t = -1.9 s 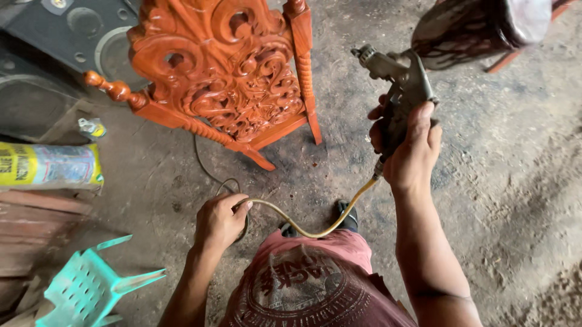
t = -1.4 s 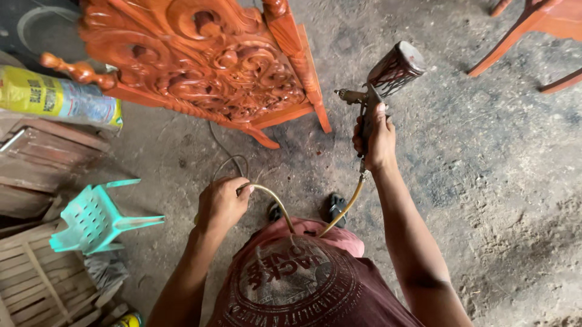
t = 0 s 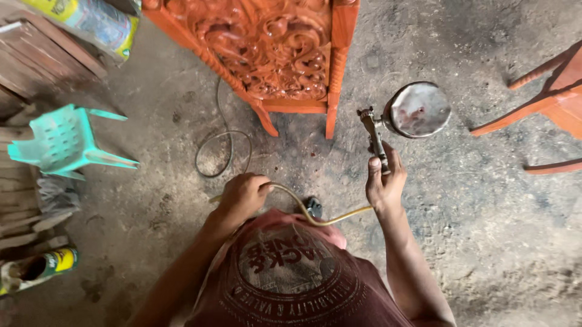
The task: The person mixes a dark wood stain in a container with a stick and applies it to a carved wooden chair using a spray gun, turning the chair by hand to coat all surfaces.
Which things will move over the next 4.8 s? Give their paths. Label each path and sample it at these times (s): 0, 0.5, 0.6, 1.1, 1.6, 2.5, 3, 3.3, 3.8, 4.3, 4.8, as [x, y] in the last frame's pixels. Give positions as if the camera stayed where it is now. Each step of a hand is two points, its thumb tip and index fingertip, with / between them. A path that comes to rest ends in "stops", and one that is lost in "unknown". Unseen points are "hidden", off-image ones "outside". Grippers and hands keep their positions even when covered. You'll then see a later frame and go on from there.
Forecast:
metal spray gun with paint cup: [389, 123] [349, 128] [343, 132] [337, 130] [330, 130] [276, 137] [265, 133] [270, 140] [179, 127] [172, 123] [90, 89]
yellow air hose: [289, 193] [308, 207] [307, 211] [306, 231] [245, 235] [224, 223] [203, 210] [209, 211] [141, 189] [109, 175] [96, 151]
left hand: [272, 185]/[269, 188] [288, 207]/[287, 207] [290, 214]/[287, 210] [289, 234]/[286, 234] [230, 245]/[227, 241] [207, 226]/[209, 223] [185, 216]/[185, 215] [194, 212]/[194, 215] [122, 188]/[125, 183] [95, 167]/[98, 163] [80, 139]/[84, 132]
right hand: [372, 158]/[378, 144] [348, 158]/[354, 146] [344, 158]/[352, 149] [347, 168]/[357, 155] [304, 193]/[330, 151] [279, 174]/[295, 164] [245, 185]/[269, 147] [267, 169]/[284, 157] [159, 170]/[194, 146] [162, 147]/[181, 145] [68, 141]/[119, 131]

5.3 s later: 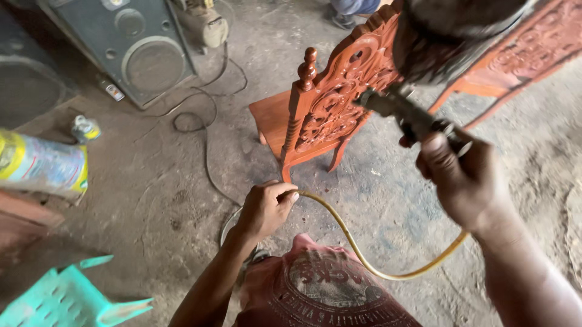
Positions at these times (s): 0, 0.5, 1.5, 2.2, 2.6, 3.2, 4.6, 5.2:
metal spray gun with paint cup: [423, 82] [377, 66] [336, 179] [327, 228] [358, 236] [318, 253] [291, 222] [301, 229]
yellow air hose: [318, 200] [288, 197] [242, 205] [242, 254] [273, 255] [280, 272] [256, 228] [256, 228]
carved wooden chair: [323, 109] [323, 109] [323, 109] [323, 109] [323, 109] [323, 109] [323, 109] [282, 149]
left hand: [295, 193]/[294, 187] [276, 187]/[279, 182] [230, 201]/[232, 193] [222, 240]/[214, 243] [253, 249]/[248, 250] [265, 275]/[266, 272] [253, 153]/[258, 154] [253, 144]/[265, 138]
right hand: [424, 138]/[406, 143] [372, 89]/[392, 107] [313, 217]/[329, 201] [313, 254]/[323, 244] [343, 255]/[349, 246] [309, 266]/[310, 259] [284, 239]/[289, 230] [292, 246]/[299, 238]

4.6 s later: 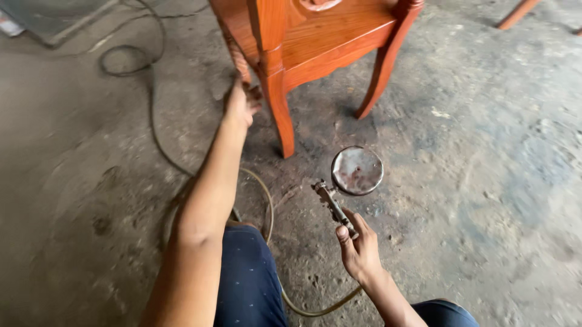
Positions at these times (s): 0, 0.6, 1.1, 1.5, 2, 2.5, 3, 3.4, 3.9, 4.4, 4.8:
metal spray gun with paint cup: [344, 186] [380, 191] [427, 186] [482, 161] [544, 111] [428, 136] [436, 157] [513, 124] [404, 169] [405, 153] [363, 172]
yellow air hose: [270, 213] [270, 213] [270, 213] [270, 213] [270, 213] [343, 267] [385, 250] [389, 236] [367, 238] [382, 221] [400, 223]
carved wooden chair: [305, 41] [294, 22] [302, 30] [358, 35] [372, 59] stops
left hand: [239, 72]/[250, 82] [232, 43]/[256, 31] [279, 84]/[301, 74] [354, 73]/[371, 79] [380, 228]/[350, 238] [336, 264]/[330, 260] [376, 241]/[371, 231] [374, 225]/[369, 224] [354, 217]/[348, 210] [354, 221]/[346, 217] [377, 220]/[369, 215]
right hand: [337, 227]/[341, 207] [368, 238]/[376, 217] [432, 230]/[425, 214] [488, 196]/[469, 190] [532, 141]/[504, 147] [430, 169]/[419, 172] [435, 193]/[424, 177] [486, 158]/[475, 154] [419, 204]/[407, 179] [418, 185]/[414, 159] [382, 189]/[379, 174]

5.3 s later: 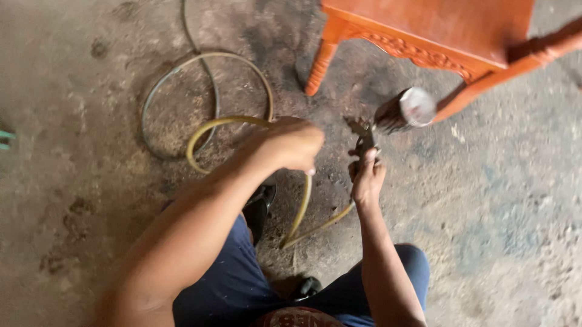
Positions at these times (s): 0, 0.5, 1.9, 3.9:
metal spray gun with paint cup: [382, 125] [404, 117] [422, 105] [405, 154]
yellow air hose: [306, 193] [306, 190] [315, 196] [294, 196]
left hand: [304, 174]/[298, 163] [312, 169]/[306, 160] [322, 178]/[310, 173] outside
right hand: [373, 151]/[351, 156] [411, 131]/[377, 134] [442, 107]/[407, 116] [387, 169]/[377, 175]

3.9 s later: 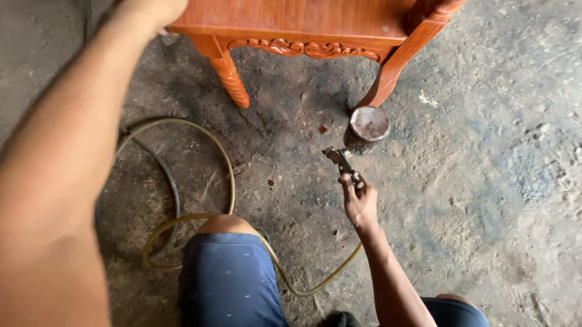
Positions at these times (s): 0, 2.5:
metal spray gun with paint cup: [355, 145] outside
carved wooden chair: [309, 25] outside
right hand: [344, 174]/[343, 179] [481, 11]/[475, 26]

